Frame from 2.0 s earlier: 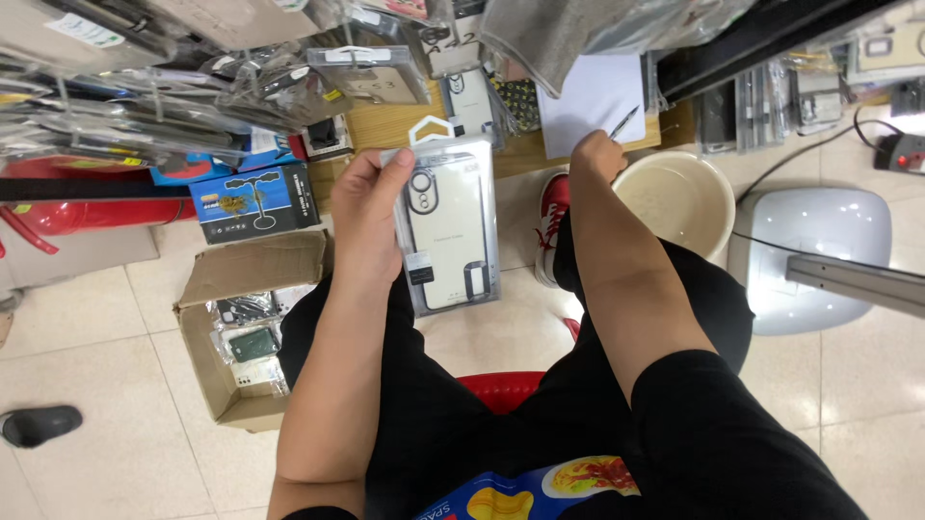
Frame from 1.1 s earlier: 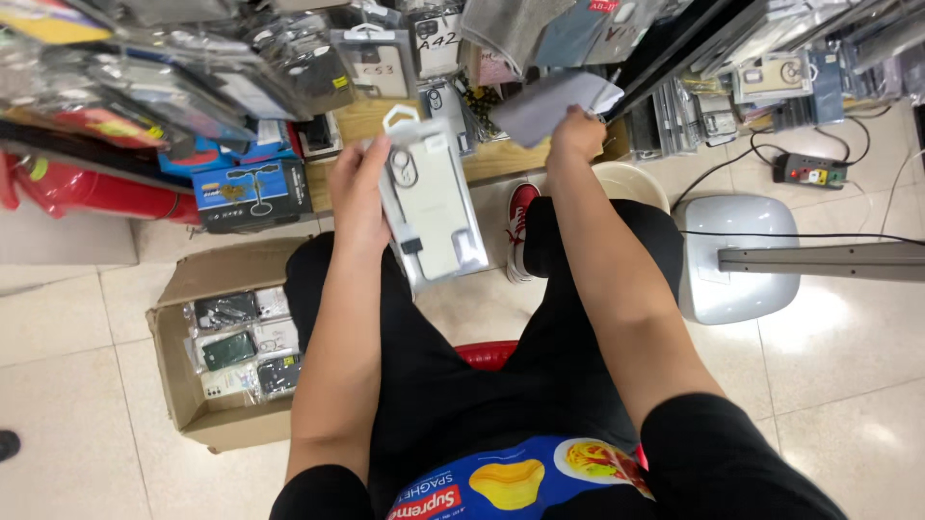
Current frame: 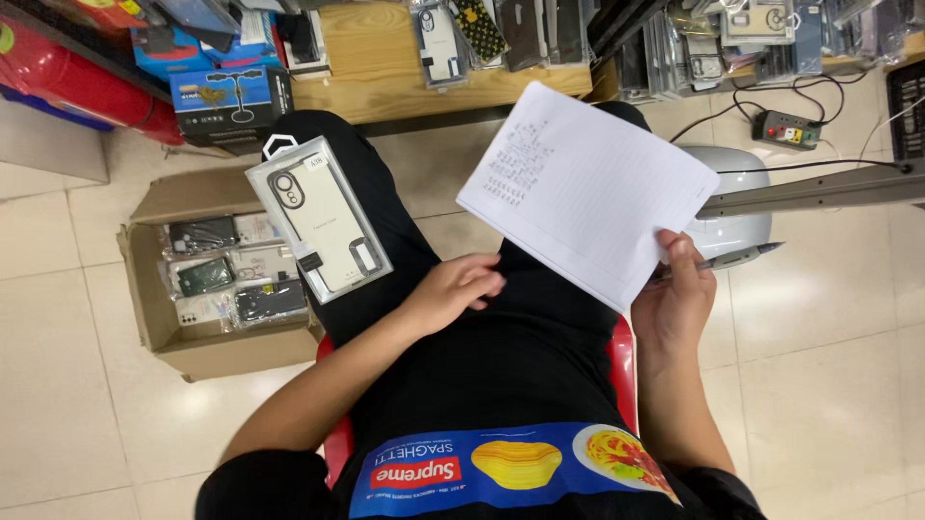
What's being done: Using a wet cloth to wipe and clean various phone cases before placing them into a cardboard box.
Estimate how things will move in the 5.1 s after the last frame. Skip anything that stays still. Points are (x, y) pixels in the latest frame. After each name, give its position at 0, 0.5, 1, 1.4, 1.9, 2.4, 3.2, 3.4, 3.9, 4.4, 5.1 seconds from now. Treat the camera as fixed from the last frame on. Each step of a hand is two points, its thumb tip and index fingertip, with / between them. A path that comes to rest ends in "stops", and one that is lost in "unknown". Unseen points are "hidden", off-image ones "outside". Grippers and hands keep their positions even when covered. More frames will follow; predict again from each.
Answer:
white lined notebook: (588, 194) (470, 206) (496, 291) (498, 309) (510, 316) (514, 317) (527, 337) stops
clear pen with grey grip: (727, 260) (743, 266) (561, 260) (567, 344) (581, 367) (569, 381) (558, 407) (559, 408) (558, 409) (566, 414) (575, 401)
left hand: (499, 284)/(498, 268) (458, 271)/(442, 213) (472, 339)/(466, 293) (467, 351)/(468, 311) (468, 366)/(476, 328) (473, 376)/(480, 340) (482, 390)/(491, 368) (485, 392)/(493, 370) (481, 390)/(489, 366) (483, 391)/(491, 370) (482, 394)/(488, 375)
right hand: (681, 250)/(666, 246) (756, 243)/(667, 245) (522, 274)/(569, 201) (522, 337)/(507, 344) (545, 367)/(558, 350) (493, 360)/(500, 342) (493, 377)/(499, 374) (495, 376)/(501, 377) (494, 374)/(505, 380) (502, 380)/(511, 389) (507, 368)/(521, 379)

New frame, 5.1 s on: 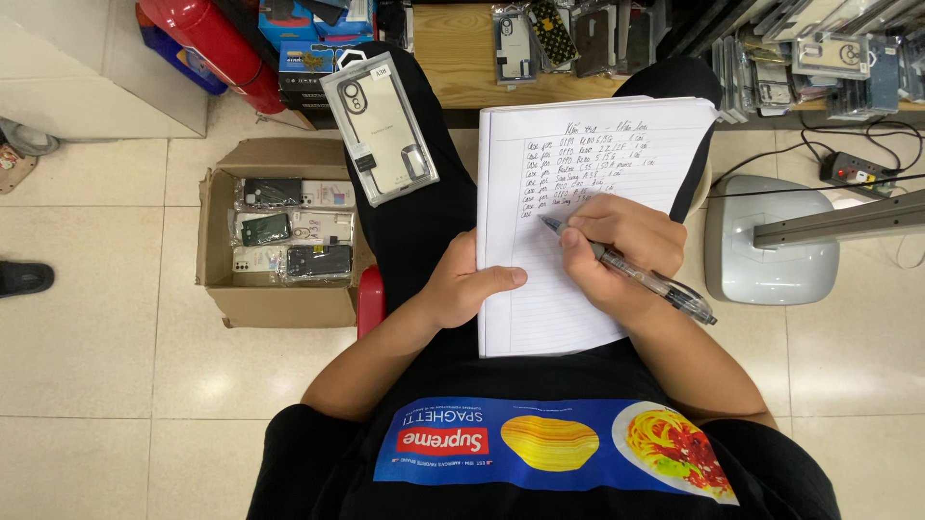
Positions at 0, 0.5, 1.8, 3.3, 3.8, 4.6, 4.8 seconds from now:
clear pen with grey grip: (627, 269) (620, 268) (637, 263) (632, 261) (646, 253) (653, 261) (653, 263)
right hand: (562, 227)/(573, 249) (559, 229)/(566, 244) (575, 221)/(584, 246) (571, 217)/(574, 236) (581, 209)/(584, 227) (594, 209)/(593, 229) (591, 212)/(590, 234)

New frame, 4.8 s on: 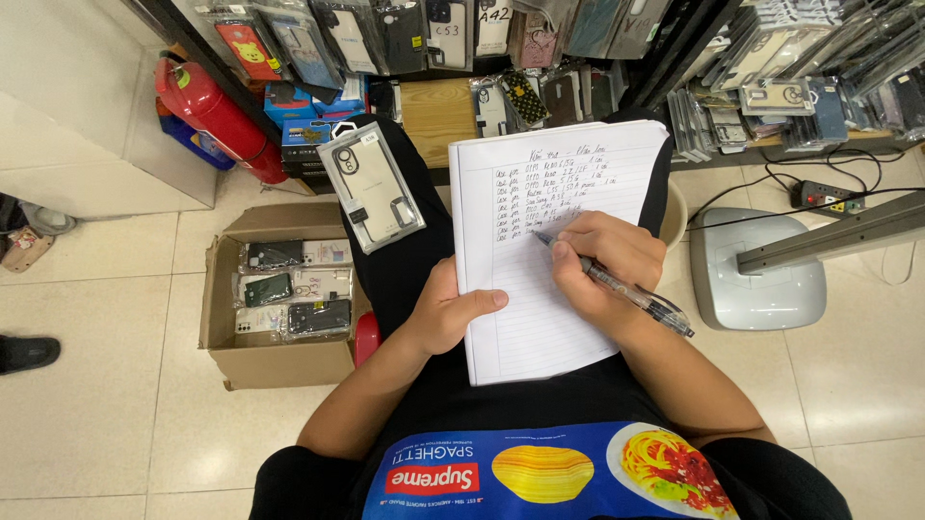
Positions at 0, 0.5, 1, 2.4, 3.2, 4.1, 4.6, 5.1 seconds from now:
clear pen with grey grip: (613, 283) (614, 281) (615, 279) (610, 285) (618, 282) (626, 284) (630, 283) (637, 281)
left hand: (511, 296)/(518, 278) (511, 299)/(519, 279) (508, 297)/(516, 277) (508, 299)/(516, 277) (509, 303)/(515, 284) (512, 307)/(515, 292) stops
right hand: (553, 242)/(556, 261) (559, 240)/(562, 259) (555, 243)/(561, 259) (557, 241)/(562, 264) (561, 244)/(567, 268) (573, 245)/(577, 264) (577, 242)/(583, 265) (587, 239)/(592, 268)

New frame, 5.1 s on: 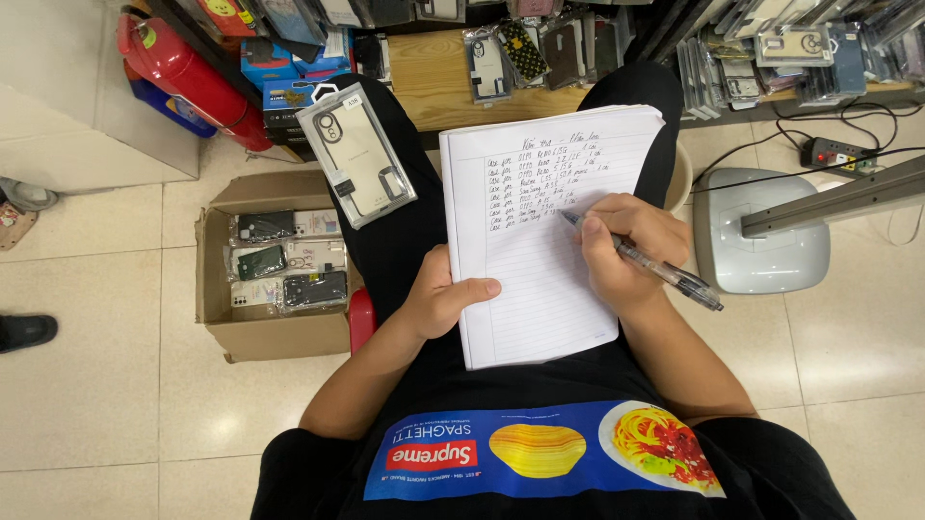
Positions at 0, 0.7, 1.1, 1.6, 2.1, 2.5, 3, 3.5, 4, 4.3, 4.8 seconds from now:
white lined notebook: (543, 235) (540, 231) (537, 231) (538, 232) (537, 232) (534, 233) (534, 234) (527, 232) (447, 184) (419, 118) (545, 74)
clear pen with grey grip: (640, 259) (653, 253) (645, 258) (655, 254) (654, 255) (654, 253) (651, 247) (664, 233) (556, 178) (544, 159) (593, 109)
left hand: (508, 284)/(511, 276) (504, 281)/(512, 269) (503, 280)/(511, 261) (506, 282)/(514, 262) (505, 285)/(511, 263) (502, 286)/(511, 266) (501, 283)/(510, 262) (500, 271)/(507, 238) (444, 226)/(429, 195) (424, 169)/(393, 128) (521, 227)/(522, 211)
right hand: (588, 214)/(593, 243) (592, 206)/(601, 238) (586, 211)/(593, 241) (600, 204)/(607, 239) (599, 205)/(608, 240) (597, 205)/(605, 240) (597, 202)/(606, 240) (668, 192)/(677, 137) (516, 174)/(534, 150) (488, 161)/(485, 151) (580, 71)/(590, 73)

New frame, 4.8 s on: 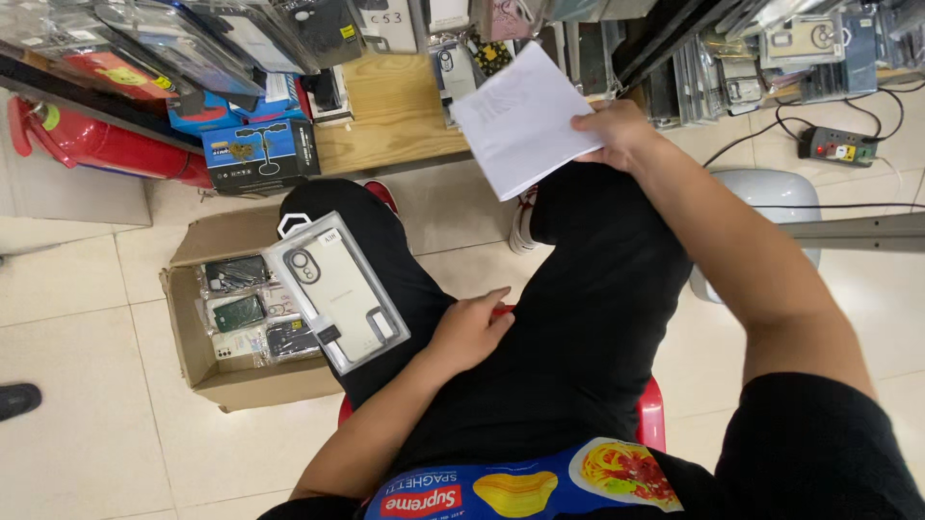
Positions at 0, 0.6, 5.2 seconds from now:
white lined notebook: (526, 120) (570, 86) (561, 79)
clear pen with grey grip: (579, 169) (620, 89) (567, 83)
left hand: (510, 323)/(510, 295) (508, 329)/(505, 304) (515, 359)/(519, 321)
right hand: (566, 121)/(576, 114) (596, 85)/(605, 86) unknown

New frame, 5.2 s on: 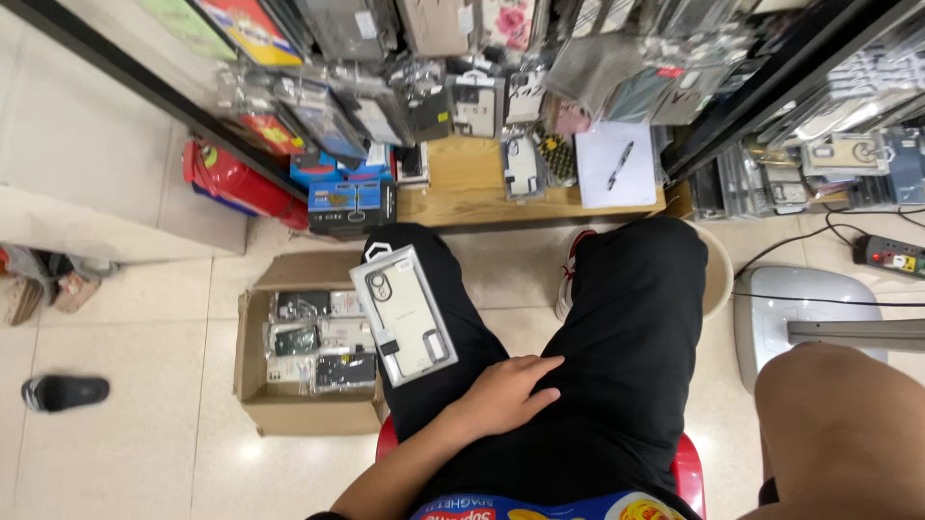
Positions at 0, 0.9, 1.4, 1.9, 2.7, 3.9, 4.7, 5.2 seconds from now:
cream phone case in clear retail box: (405, 313) (282, 347) (315, 393) (279, 372) (283, 368) (343, 312) stops
left hand: (556, 397)/(561, 365) (284, 375)/(282, 374) (311, 409)/(309, 413) (313, 402)/(304, 401) (322, 356)/(294, 391) (374, 367)/(350, 364) (377, 320)/(377, 311) (398, 449)/(400, 434)

